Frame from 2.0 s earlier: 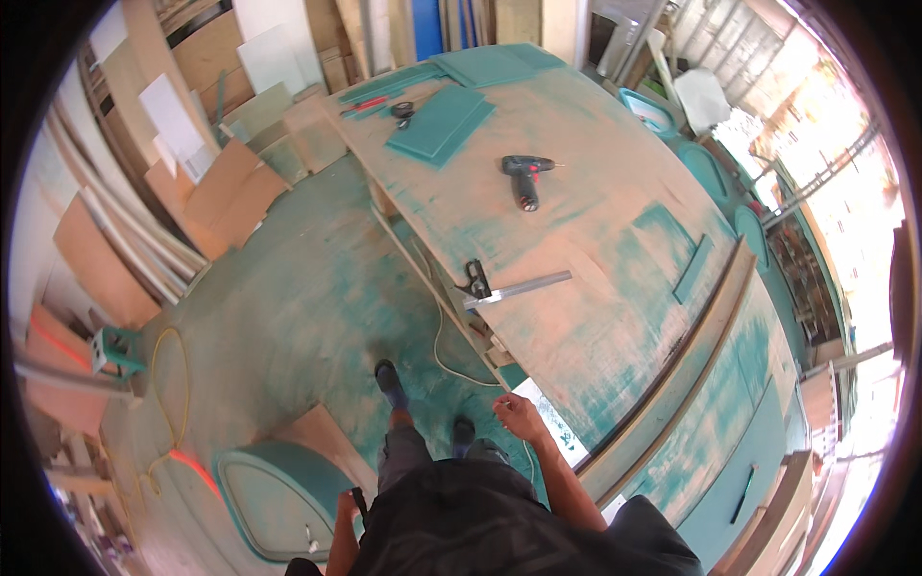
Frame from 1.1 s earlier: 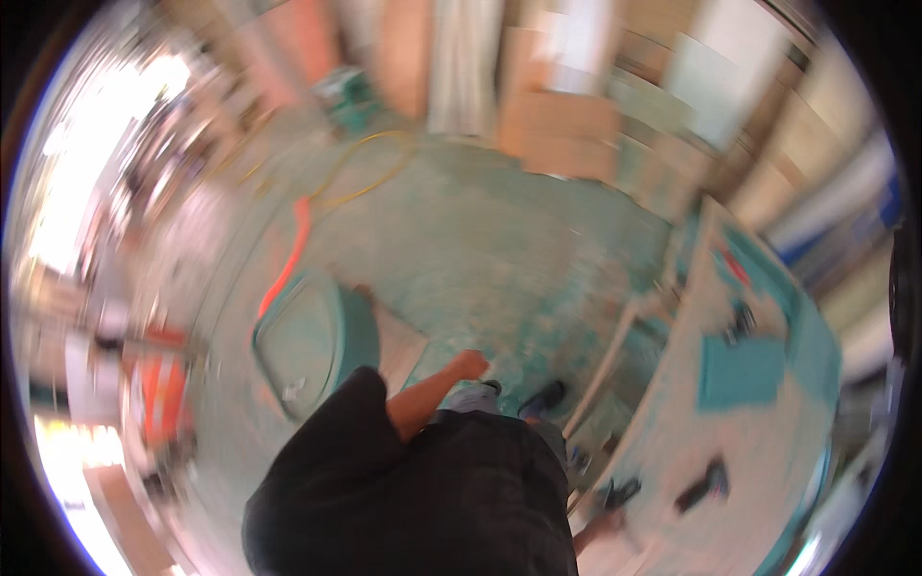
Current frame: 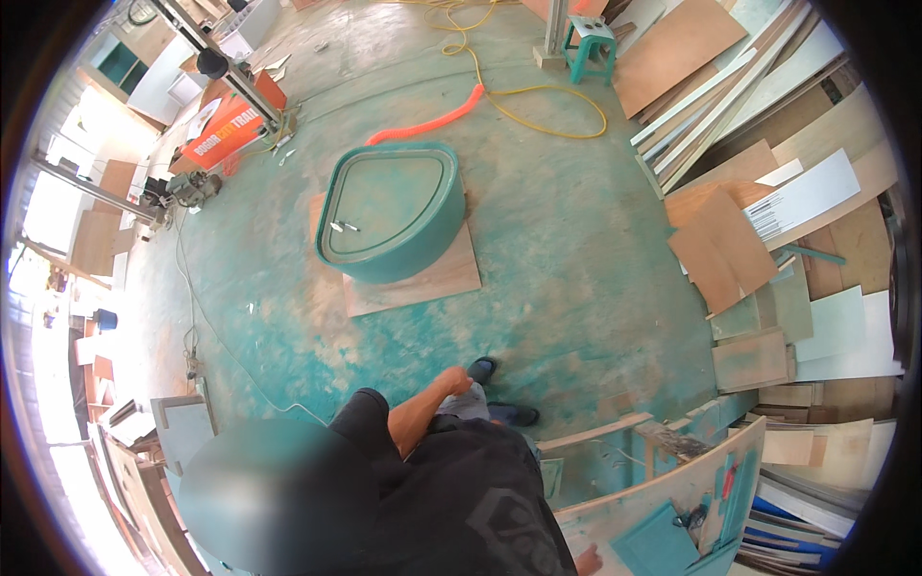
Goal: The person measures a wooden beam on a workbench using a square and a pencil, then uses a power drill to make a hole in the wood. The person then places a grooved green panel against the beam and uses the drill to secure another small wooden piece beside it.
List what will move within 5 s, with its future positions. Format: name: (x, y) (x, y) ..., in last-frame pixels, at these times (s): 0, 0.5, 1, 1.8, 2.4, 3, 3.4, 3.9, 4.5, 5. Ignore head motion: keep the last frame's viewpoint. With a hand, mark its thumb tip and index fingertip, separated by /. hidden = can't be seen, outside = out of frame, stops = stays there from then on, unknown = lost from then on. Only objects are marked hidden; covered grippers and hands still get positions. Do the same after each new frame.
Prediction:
small white glue bottle: (336, 226) (336, 226) (336, 226) (336, 226) (336, 226) (336, 226) (336, 226) (336, 226) (342, 213) (371, 201)
left hand: (471, 382)/(458, 385) (406, 371)/(403, 374) (354, 319)/(356, 327) (388, 378)/(394, 387) (424, 380)/(428, 393) (424, 337)/(430, 345) (375, 295)/(383, 305) (348, 277)/(350, 286) (351, 273)/(353, 289) (358, 283)/(359, 300)
right hand: (597, 536)/(588, 542) (578, 457)/(581, 454) (531, 431)/(529, 433) (481, 219)/(482, 207) (425, 167)/(421, 163) (422, 198)/(426, 193) (408, 246)/(418, 246) (376, 220)/(377, 214) (351, 224)/(354, 220) (383, 212)/(387, 203)

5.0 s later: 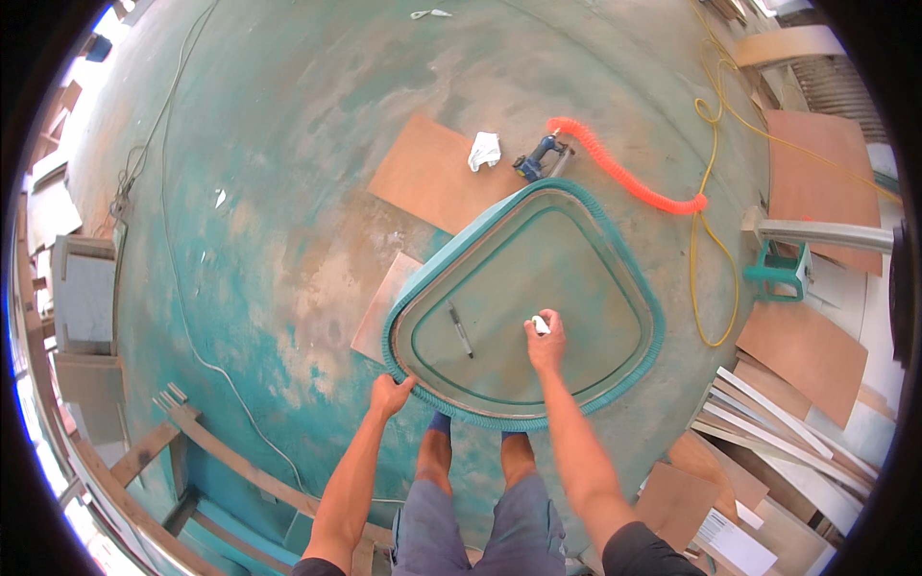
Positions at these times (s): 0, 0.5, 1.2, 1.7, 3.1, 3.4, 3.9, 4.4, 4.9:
left hand: (415, 379)/(397, 390) (389, 443)/(385, 451) (389, 463)/(382, 455) (438, 508)/(433, 508) (517, 561)/(520, 554) (535, 558)/(538, 549) (537, 569)/(542, 560) (540, 572)/(544, 564) outside
right hand: (527, 322)/(543, 312) (520, 400)/(540, 387) (608, 408)/(600, 411) (611, 441)/(612, 441) (592, 445)/(598, 438) (530, 456)/(532, 450) (436, 493)/(432, 487) (434, 521)/(439, 515) (433, 559)/(437, 553)

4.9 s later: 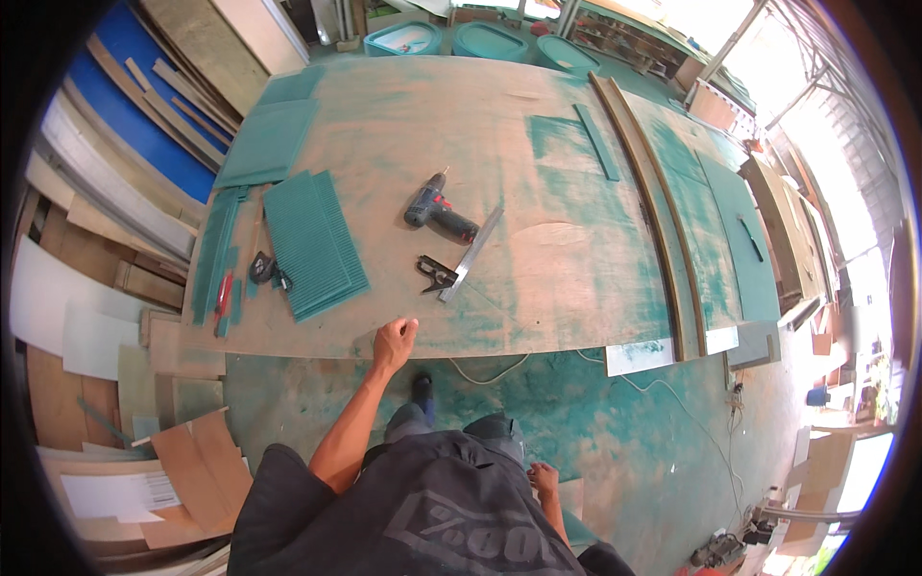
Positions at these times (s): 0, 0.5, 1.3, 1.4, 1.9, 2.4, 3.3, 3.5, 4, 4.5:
combination square with black head: (455, 271) (463, 260) (462, 264) (457, 261) (461, 260) (464, 259) (445, 259) (449, 269) (557, 299) (618, 265)
narrow green strip: (596, 141) (596, 141) (596, 141) (596, 141) (596, 141) (595, 135) (639, 285) (681, 296) (754, 318) (746, 279)
left hand: (414, 322)/(404, 337) (466, 291)/(460, 267) (456, 285)/(454, 261) (456, 285)/(454, 261) (452, 292)/(445, 270) (452, 295)/(443, 274) (439, 277)/(428, 266) (446, 274)/(434, 265) (540, 311)/(535, 299) (605, 275)/(603, 265)
right hand: (533, 463)/(528, 466) (533, 455)/(529, 457) (524, 466)/(519, 468) (540, 455)/(533, 458) (613, 232)/(617, 231) (585, 178)/(592, 169) (610, 350)/(622, 341) (642, 360)/(656, 354) (714, 355)/(724, 357) (738, 314)/(749, 312)

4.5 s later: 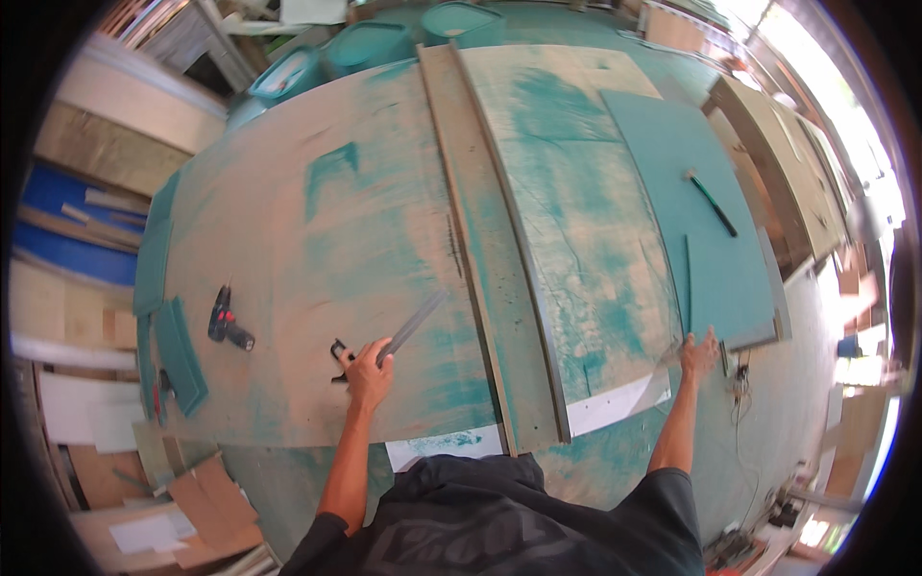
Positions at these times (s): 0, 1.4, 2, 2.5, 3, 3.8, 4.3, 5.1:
combination square with black head: (382, 351) (404, 279) (406, 281) (409, 281) (406, 283) (427, 277) (423, 281) (416, 285)
narrow green strip: (687, 295) (678, 270) stops
long wooden fence beam: (497, 245) (504, 251) (505, 253) (504, 249) (501, 248) (499, 209) stops
left hand: (391, 354)/(390, 339) (416, 286)/(411, 275) (417, 287)/(411, 277) (420, 288)/(412, 276) (417, 291)/(414, 277) (436, 283)/(425, 272) (435, 285)/(424, 273) (427, 289)/(418, 276)
right hand: (690, 336)/(712, 329) (540, 272)/(550, 263) (538, 280)/(545, 262) (540, 283)/(545, 261) (539, 275)/(547, 264) (551, 269)/(565, 261) (551, 273)/(563, 265) (545, 277)/(552, 262)

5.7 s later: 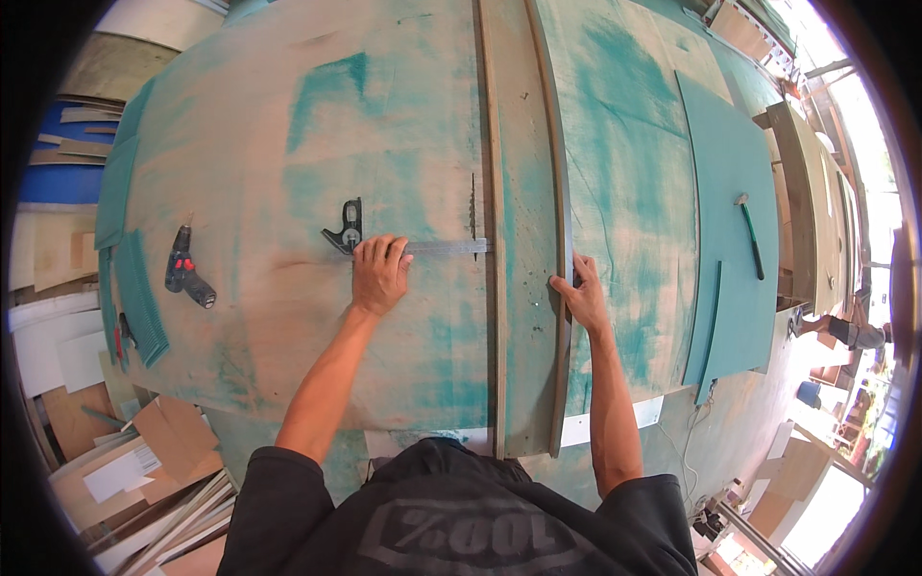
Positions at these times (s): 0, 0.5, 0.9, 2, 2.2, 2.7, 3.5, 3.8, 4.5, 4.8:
right hand: (556, 279)/(565, 246) (559, 290)/(564, 247) (560, 294)/(562, 250) (561, 294)/(565, 248) (558, 293)/(566, 248) (557, 292)/(566, 247) (567, 271)/(588, 234) (562, 279)/(578, 241) stops

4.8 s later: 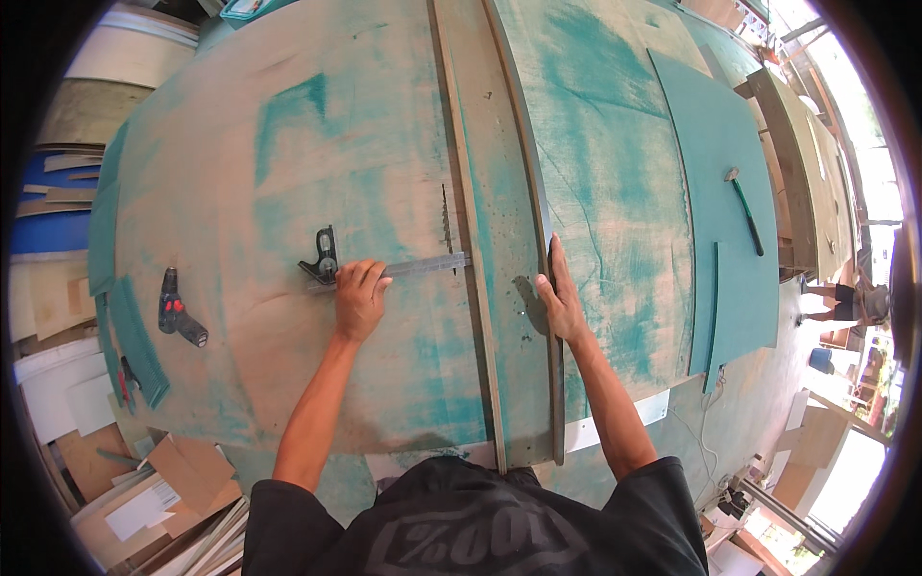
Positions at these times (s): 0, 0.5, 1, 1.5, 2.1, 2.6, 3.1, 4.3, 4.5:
combination square with black head: (375, 269) (373, 273) (374, 276) (366, 340) (230, 397) (226, 404) stops
cordless power drill: (176, 311) (176, 311) (176, 311) (176, 311) (176, 311) (182, 306) (271, 352) (618, 316) (596, 229)
long wooden fence beam: (506, 230) (506, 233) (492, 217) (501, 199) (490, 181) (469, 182) (469, 182) (514, 206) (508, 207)
left hand: (388, 280)/(382, 266) (390, 279)/(383, 265) (393, 277)/(389, 265) (383, 338)/(377, 325) (230, 362)/(209, 361) (219, 297)/(189, 306) (304, 369)/(299, 339) (508, 331)/(493, 321) (505, 333)/(490, 324)
right hand: (543, 275)/(560, 236) (538, 269)/(554, 231) (535, 256)/(553, 223) (556, 276)/(571, 251) (563, 271)/(579, 248) (559, 277)/(583, 254) (437, 343)/(424, 326) (604, 328)/(607, 297) (585, 240)/(585, 212)

